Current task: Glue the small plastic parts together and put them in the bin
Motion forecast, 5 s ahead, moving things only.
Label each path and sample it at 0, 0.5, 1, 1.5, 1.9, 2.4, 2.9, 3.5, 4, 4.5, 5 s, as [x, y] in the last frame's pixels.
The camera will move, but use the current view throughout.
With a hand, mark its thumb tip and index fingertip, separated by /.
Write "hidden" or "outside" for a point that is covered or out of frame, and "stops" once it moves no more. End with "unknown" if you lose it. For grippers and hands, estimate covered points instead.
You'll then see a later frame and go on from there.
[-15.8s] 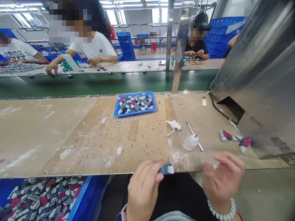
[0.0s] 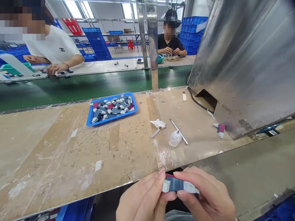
translucent glue bottle: [175, 138] [175, 138] [175, 138] [175, 138] [175, 138] [175, 138] [178, 141] [180, 139] [180, 142] [185, 140] [186, 151]
gray, maroon and white plastic part: [179, 185] [155, 174] [141, 165] [150, 170] [150, 170] [151, 163] [152, 156] [150, 154] stops
left hand: [166, 184]/[166, 177] [150, 173]/[150, 164] [138, 162]/[143, 156] [144, 165]/[149, 161] [145, 165]/[150, 162] [152, 166]/[155, 160] [148, 164]/[153, 163] [147, 165]/[153, 159] [146, 165]/[153, 160] [146, 165]/[152, 161] [147, 163]/[153, 160]
right hand: [179, 191]/[174, 178] [159, 180]/[153, 169] [185, 150]/[187, 142] [151, 163]/[148, 165] [152, 163]/[148, 167] [170, 157]/[167, 159] [167, 144]/[169, 134] [178, 142]/[179, 132] [175, 146]/[181, 135] [182, 140]/[186, 137] [178, 147]/[181, 147]

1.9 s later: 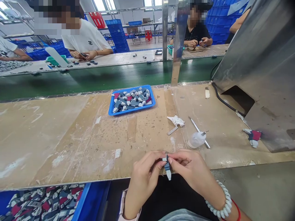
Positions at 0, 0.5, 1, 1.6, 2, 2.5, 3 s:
translucent glue bottle: [197, 139] [197, 139] [198, 141] [202, 141] [201, 143] [209, 143] [209, 155]
gray, maroon and white plastic part: [167, 167] [169, 161] [169, 153] [168, 150] stops
left hand: [162, 161]/[167, 159] [169, 163]/[173, 158] [164, 160]/[170, 160] [163, 160]/[170, 157] [162, 161]/[170, 157] [162, 161]/[169, 158] [164, 159]/[171, 157]
right hand: [169, 160]/[164, 163] [189, 158]/[184, 158] [186, 143]/[188, 132] [201, 143]/[201, 133] [196, 147]/[202, 136] [207, 143]/[209, 139] [201, 149]/[202, 149]

